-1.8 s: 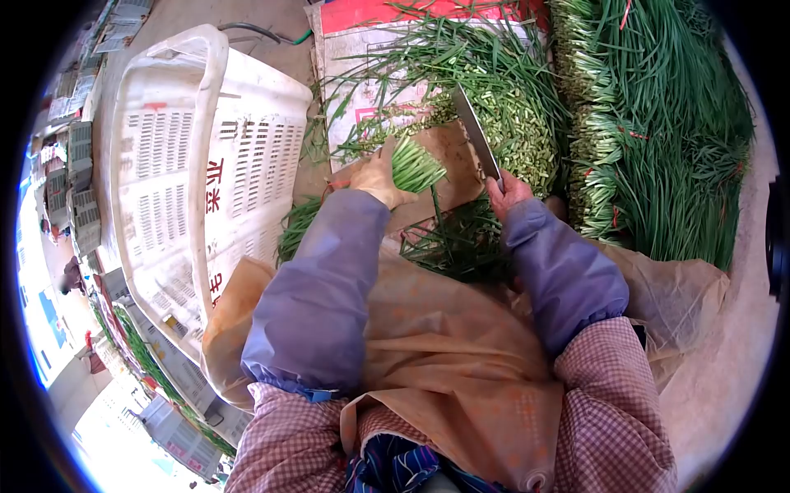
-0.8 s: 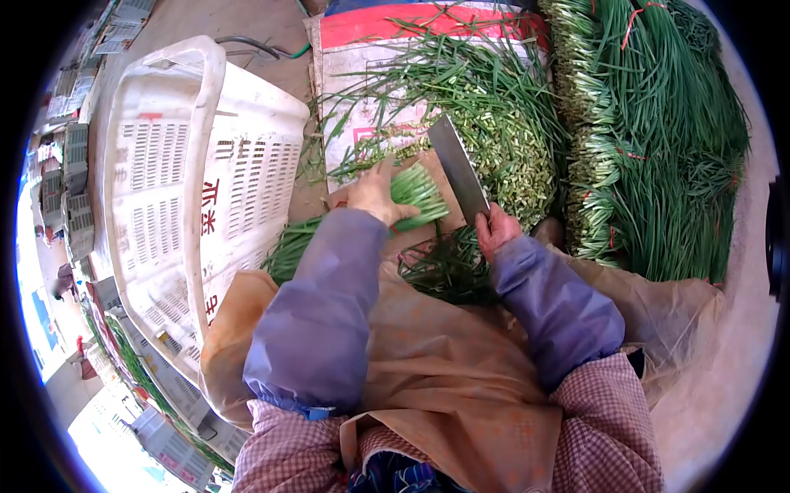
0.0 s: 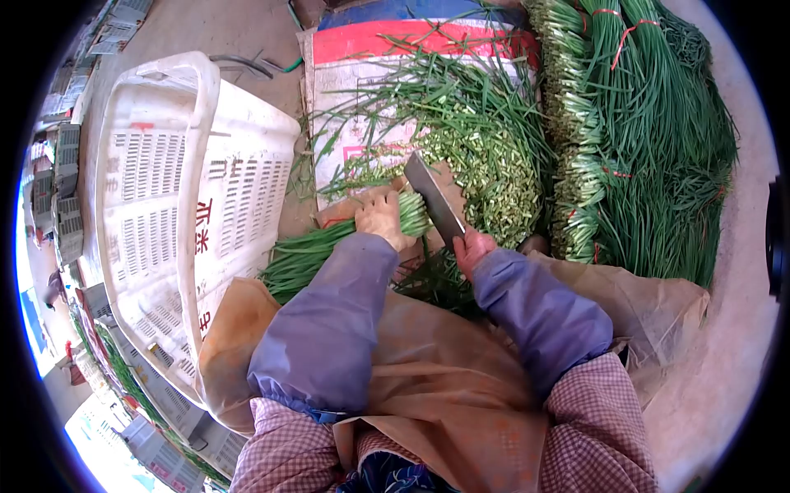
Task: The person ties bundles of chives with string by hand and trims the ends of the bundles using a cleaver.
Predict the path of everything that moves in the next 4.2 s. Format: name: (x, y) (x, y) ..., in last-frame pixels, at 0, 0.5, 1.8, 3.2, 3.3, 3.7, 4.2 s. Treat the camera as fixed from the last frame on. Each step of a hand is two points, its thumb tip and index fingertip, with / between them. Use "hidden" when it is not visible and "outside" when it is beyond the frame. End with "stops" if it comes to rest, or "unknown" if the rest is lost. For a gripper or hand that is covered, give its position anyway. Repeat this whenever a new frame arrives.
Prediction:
steel cleaver: (434, 201) (416, 188) (470, 161) stops
chive bundle tied with red string: (346, 240) (343, 244) (373, 354) (209, 448) (216, 437) (195, 435) (185, 441)
left hand: (412, 236)/(395, 198) (412, 249)/(394, 194) (399, 467)/(267, 296) (136, 469)/(104, 407) (136, 459)/(105, 395) (143, 461)/(110, 399) (148, 471)/(109, 405)
right hand: (454, 240)/(461, 241) (438, 233)/(446, 230) (396, 388)/(418, 282) (605, 453)/(596, 435) outside (332, 470)/(329, 475) outside

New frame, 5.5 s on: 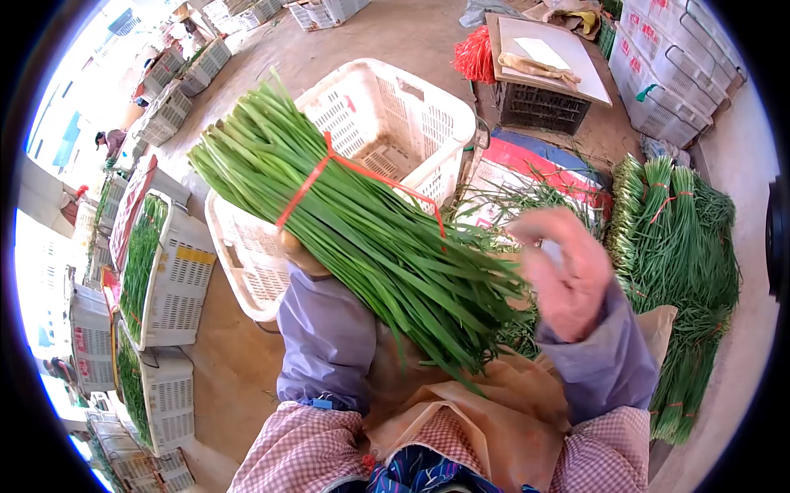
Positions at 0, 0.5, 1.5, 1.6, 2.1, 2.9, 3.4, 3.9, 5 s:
chive bundle tied with red string: (358, 234) (211, 188) (362, 221) (352, 221) hidden hidden hidden hidden hidden
chive bundle tied with red string: (713, 207) (713, 207) (713, 207) (713, 207) (713, 207) (713, 207) (713, 207) (713, 207) (716, 245)
white plastic basket: (339, 179) (339, 179) (339, 179) (339, 179) (337, 182) (319, 196) stops
left hand: (281, 232)/(325, 147) (143, 170)/(169, 131) (369, 210)/(365, 200) (332, 235)/(332, 223) (324, 231)/(318, 219) (401, 190)/(387, 167) (578, 272)/(576, 258) (585, 279)/(583, 265) (552, 275)/(546, 261)
right hand: (521, 254)/(523, 222) (479, 262)/(481, 254) (614, 265)/(618, 258) (641, 283)/(643, 281) (612, 377)/(609, 373) (683, 346)/(685, 344) (696, 309)/(704, 332) (713, 278)/(721, 273) (723, 289)/(725, 285)

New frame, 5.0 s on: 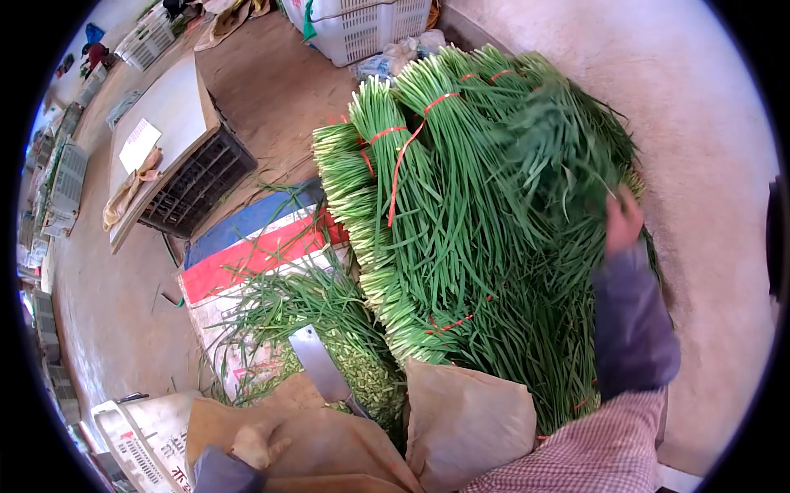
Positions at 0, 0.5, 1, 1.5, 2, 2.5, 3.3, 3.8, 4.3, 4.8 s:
chive bundle tied with red string: (552, 133) (555, 156) (448, 324) hidden hidden outside outside outside outside outside
left hand: (290, 443)/(280, 421) (284, 471)/(273, 446) (200, 460)/(191, 403) unknown
right hand: (610, 193)/(611, 180) (553, 158)/(585, 150) (523, 400)/(528, 331) outside unknown

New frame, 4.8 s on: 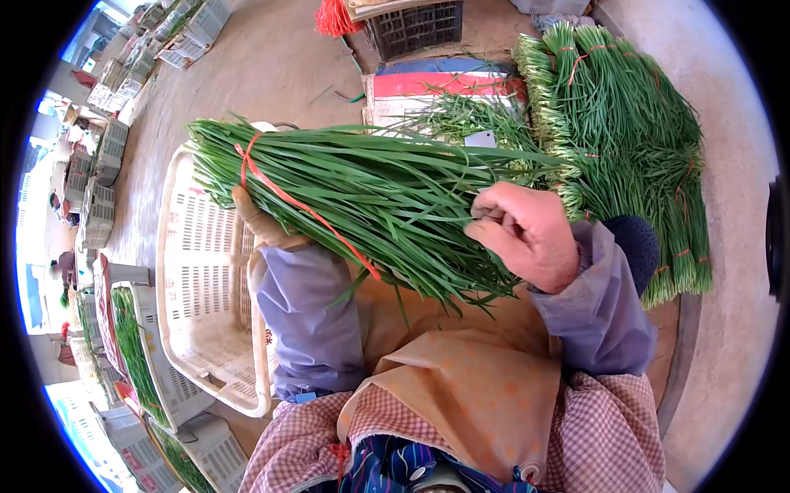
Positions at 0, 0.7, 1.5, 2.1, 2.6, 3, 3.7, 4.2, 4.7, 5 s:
chive bundle tied with red string: (358, 197) (346, 178) (328, 173) (307, 177) (331, 179) (324, 174) (318, 171) (317, 172) (316, 170) (345, 167)
left hand: (233, 194)/(266, 139) (253, 168)/(275, 139) (246, 171)/(267, 143) (267, 227)/(277, 123) (245, 170)/(273, 138) (248, 166)/(276, 135) (237, 172)/(265, 135) (246, 167)/(265, 135) (270, 165)/(274, 140) (337, 166)/(317, 127)
right hand: (473, 225)/(481, 221) (436, 260)/(441, 254) (407, 247)/(400, 263) (467, 222)/(436, 172) (521, 193)/(517, 178) (426, 246)/(429, 250) (449, 184)/(445, 183) (433, 164)/(430, 168) (509, 152)/(512, 122) (391, 217)/(394, 144)

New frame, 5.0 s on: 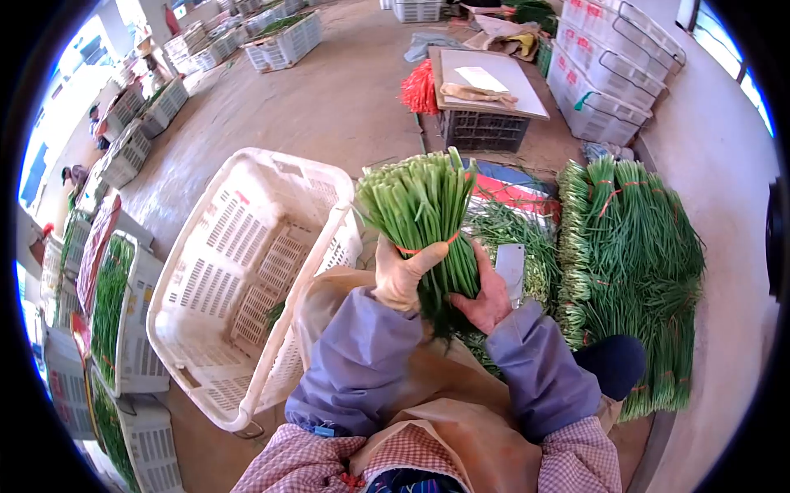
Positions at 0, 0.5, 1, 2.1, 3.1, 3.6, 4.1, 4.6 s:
chive bundle tied with red string: (432, 246) (452, 271) (468, 269) (482, 261) (471, 256) (441, 283) (423, 288) (416, 281)
left hand: (445, 247)/(425, 206) (435, 281)/(449, 234) (486, 287)/(481, 241) (500, 281)/(476, 245) (473, 281)/(447, 247) (459, 301)/(452, 270) (458, 300)/(452, 266) (467, 297)/(459, 254)
right hand: (446, 298)/(468, 240) (468, 334)/(464, 280) (574, 228)/(568, 223) (508, 258)/(513, 259) (486, 271)/(484, 269) (498, 310)/(496, 305) (511, 308)/(519, 297) (510, 302)/(512, 301)

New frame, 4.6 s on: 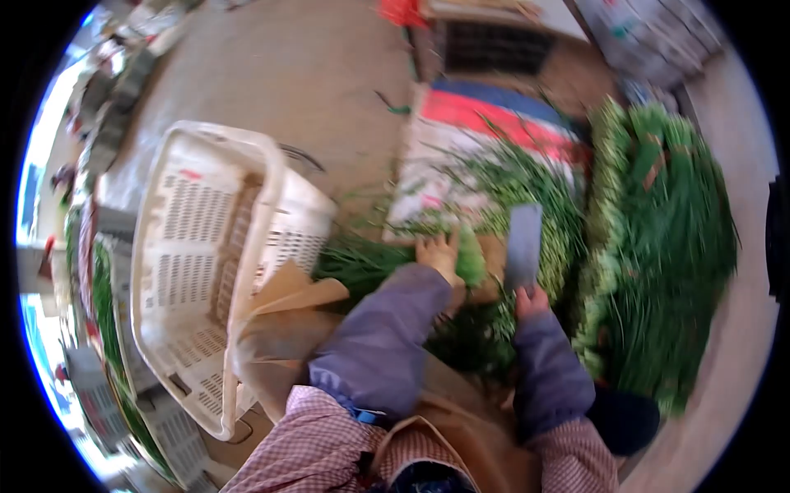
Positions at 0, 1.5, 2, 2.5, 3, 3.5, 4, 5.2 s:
steel cleaver: (523, 248) (488, 261) (478, 231) (474, 238) (517, 259) (528, 258) stops
chive bundle tied with red string: (397, 261) (410, 266) (401, 265) (412, 259) (417, 259) (510, 286) (402, 399) (308, 399)
left hand: (463, 283)/(454, 225) (459, 258)/(457, 237) (456, 270)/(455, 244) (461, 277)/(459, 238) (441, 287)/(436, 234) (538, 291)/(525, 217) (425, 465)/(429, 361) (228, 394)/(284, 326)
right hand: (518, 289)/(520, 285) (496, 306)/(502, 310) (482, 268)/(488, 275) (481, 275)/(485, 279) (510, 300)/(519, 297) (485, 319)/(540, 250) (397, 423)/(458, 377) (424, 448)/(427, 452)

